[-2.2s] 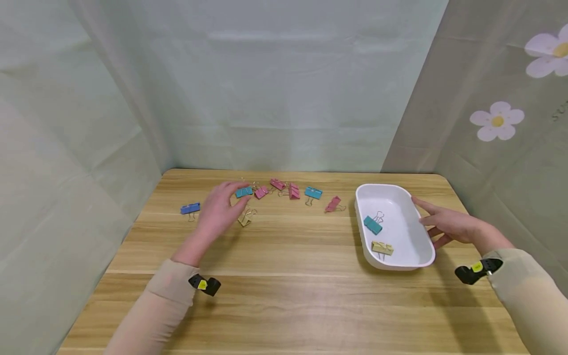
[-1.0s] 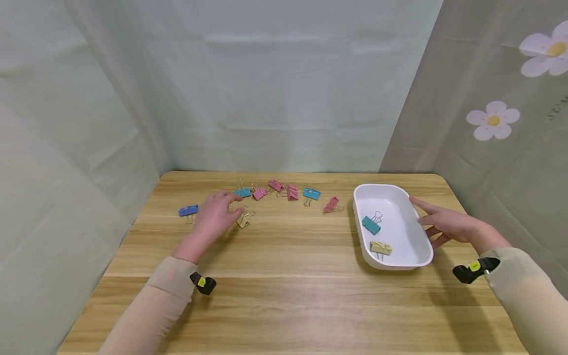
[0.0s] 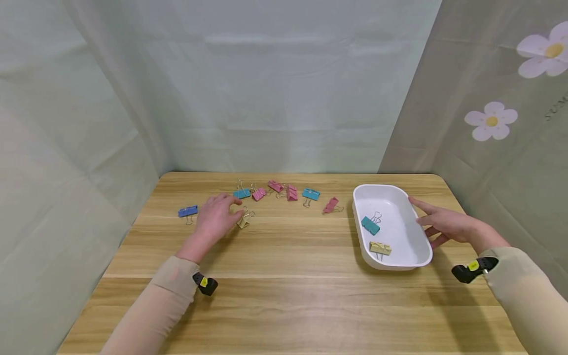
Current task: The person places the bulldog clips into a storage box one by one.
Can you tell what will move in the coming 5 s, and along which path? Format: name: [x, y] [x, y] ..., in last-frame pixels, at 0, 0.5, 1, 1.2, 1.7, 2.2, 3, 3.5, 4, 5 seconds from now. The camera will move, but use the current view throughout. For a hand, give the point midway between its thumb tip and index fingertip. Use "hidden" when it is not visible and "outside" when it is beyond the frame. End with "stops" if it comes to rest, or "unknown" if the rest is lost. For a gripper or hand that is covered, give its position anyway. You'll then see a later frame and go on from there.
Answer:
yellow bulldog clip: [242, 222] [242, 222] [242, 222] [242, 222] [242, 222] [244, 222] [244, 222] [245, 217] [246, 213] [251, 206]

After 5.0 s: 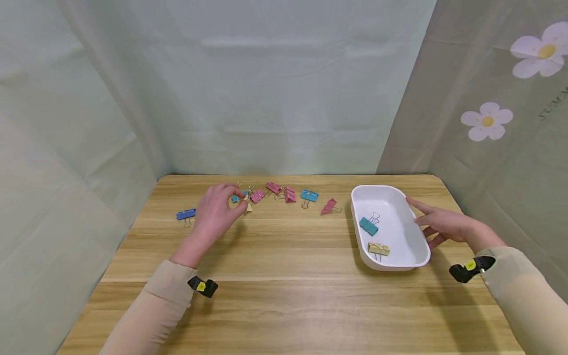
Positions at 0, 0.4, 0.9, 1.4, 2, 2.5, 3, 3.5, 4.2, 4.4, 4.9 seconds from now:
yellow bulldog clip: [249, 207] [257, 205] [271, 204] [283, 206] [301, 209] [316, 211] [330, 213] [344, 216] [357, 222] [360, 223] [368, 227]
left hand: [235, 202] [243, 199] [257, 199] [270, 200] [288, 203] [303, 204] [319, 206] [333, 209] [347, 214] [350, 216] [358, 220]

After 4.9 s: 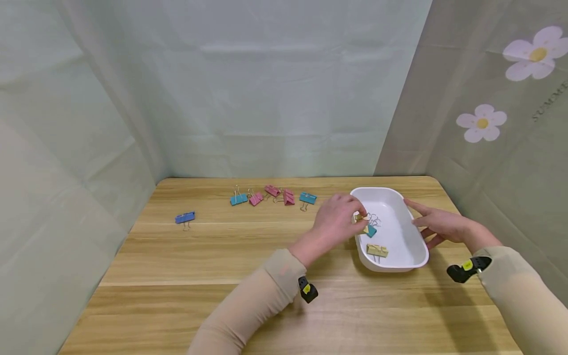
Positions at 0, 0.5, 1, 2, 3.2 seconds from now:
yellow bulldog clip: [367, 228] [373, 230] [365, 244] stops
left hand: [357, 221] [363, 223] [362, 224] [336, 211] unknown

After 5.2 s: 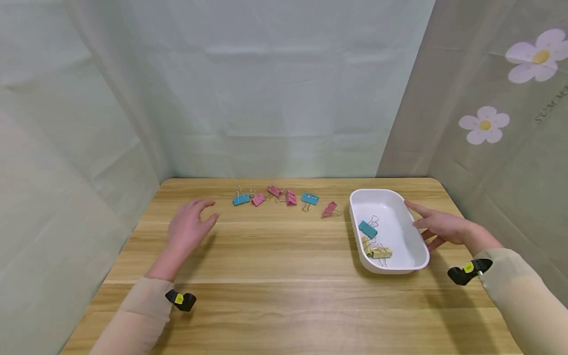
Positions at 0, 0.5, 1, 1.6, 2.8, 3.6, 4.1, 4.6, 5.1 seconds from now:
blue bulldog clip: hidden [188, 216] [188, 216] [188, 216] [189, 217] [187, 220] [190, 219] [199, 212] [211, 207]
left hand: [204, 209] [183, 216] [173, 218] [173, 218] [169, 218] [167, 219] [170, 214] [180, 208] [191, 203]

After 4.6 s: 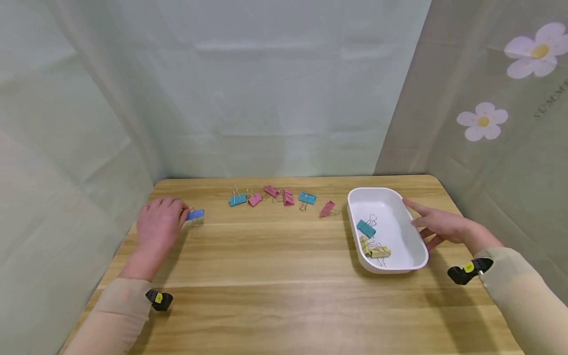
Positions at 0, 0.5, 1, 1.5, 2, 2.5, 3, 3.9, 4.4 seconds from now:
blue bulldog clip: [194, 214] [206, 209] [217, 207] [227, 204] [241, 201] [253, 202] [266, 203] [287, 203] hidden
left hand: [174, 211] [186, 205] [198, 202] [208, 198] [224, 196] [236, 195] [250, 196] [272, 194] unknown

